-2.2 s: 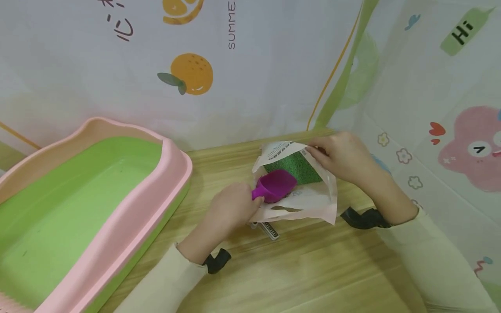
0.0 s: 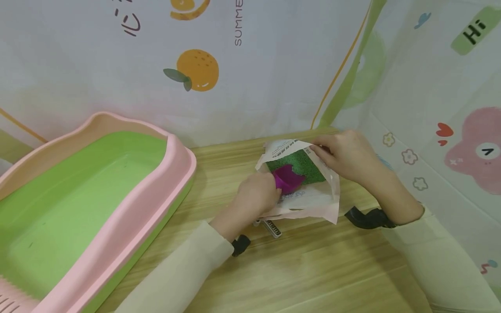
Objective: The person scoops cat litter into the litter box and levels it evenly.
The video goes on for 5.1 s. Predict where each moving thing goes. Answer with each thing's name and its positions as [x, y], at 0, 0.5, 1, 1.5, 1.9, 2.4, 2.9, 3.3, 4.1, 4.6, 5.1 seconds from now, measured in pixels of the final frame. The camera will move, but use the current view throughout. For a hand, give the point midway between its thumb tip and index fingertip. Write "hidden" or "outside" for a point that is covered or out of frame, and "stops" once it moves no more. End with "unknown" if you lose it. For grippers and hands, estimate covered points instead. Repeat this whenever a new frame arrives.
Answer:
purple plastic scoop: [285, 180] [286, 178] [288, 178] [291, 177] [293, 177] [296, 176] [300, 178] [301, 178] [300, 178] [298, 176] [294, 174]
left hand: [270, 189] [273, 187] [275, 185] [277, 177] [281, 176] [285, 174] [289, 174] [291, 178] [289, 178] [286, 182] [283, 185]

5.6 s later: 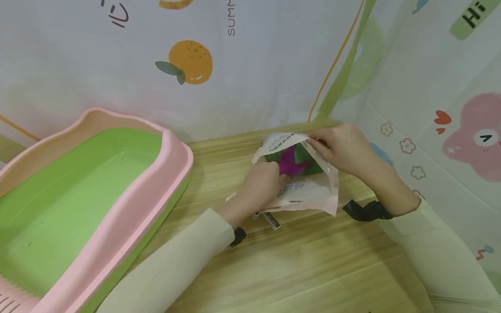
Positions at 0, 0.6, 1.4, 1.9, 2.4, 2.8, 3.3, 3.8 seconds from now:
purple plastic scoop: [289, 164] [281, 163] [275, 167] [274, 167] [272, 170] [265, 174] [245, 176] [214, 165]
left hand: [277, 179] [266, 179] [255, 191] [253, 191] [249, 194] [236, 205] [212, 211] [176, 206]

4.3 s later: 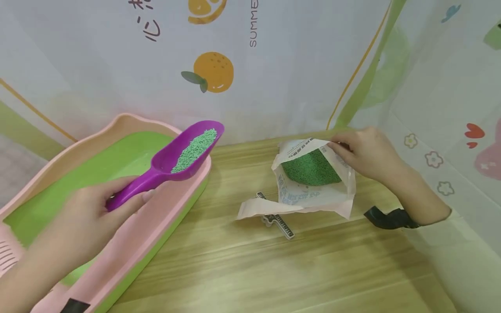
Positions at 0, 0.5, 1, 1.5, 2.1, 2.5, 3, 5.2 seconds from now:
purple plastic scoop: [176, 160] [130, 170] [118, 178] [116, 182] [118, 182] [116, 193] [114, 195] hidden
left hand: [144, 191] [93, 208] [85, 210] [84, 209] [87, 205] [80, 214] [80, 214] unknown

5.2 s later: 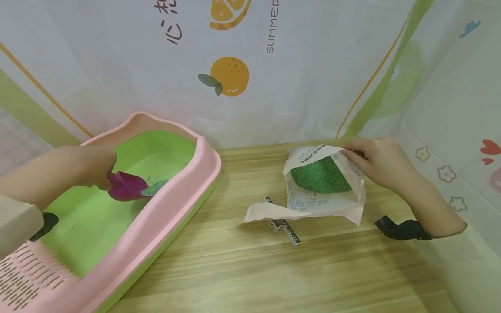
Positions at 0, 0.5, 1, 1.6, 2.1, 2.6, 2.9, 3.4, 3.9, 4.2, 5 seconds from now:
purple plastic scoop: hidden hidden [127, 164] [144, 156] [185, 171] [258, 199] [279, 200] [292, 222] [300, 221] [302, 225] [294, 243]

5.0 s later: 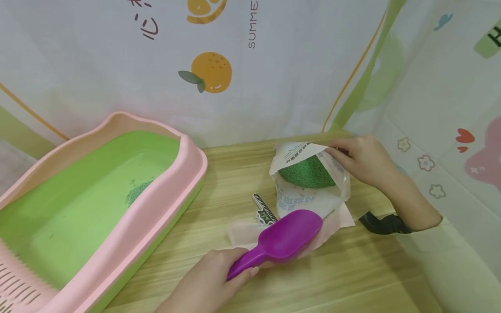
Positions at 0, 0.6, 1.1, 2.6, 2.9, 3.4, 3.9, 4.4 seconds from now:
purple plastic scoop: [282, 240] [288, 233] [282, 197] [292, 184] [297, 184] [298, 186] [307, 184] [317, 187]
left hand: [253, 271] [261, 259] [258, 223] [275, 184] [280, 183] [283, 182] [293, 182] [303, 188]

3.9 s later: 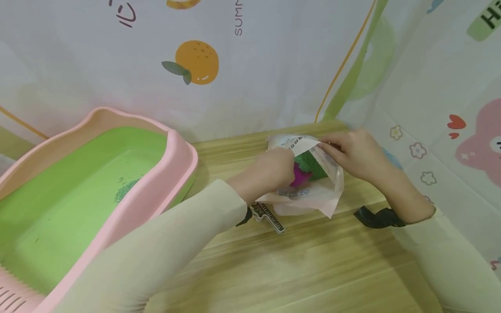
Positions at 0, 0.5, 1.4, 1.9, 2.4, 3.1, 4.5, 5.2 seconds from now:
purple plastic scoop: [299, 177] [310, 180] [311, 176] [309, 176] [298, 170] [294, 175] [310, 168] [311, 167]
left hand: [285, 176] [295, 181] [299, 180] [296, 180] [283, 180] [273, 180] [296, 180] [296, 179]

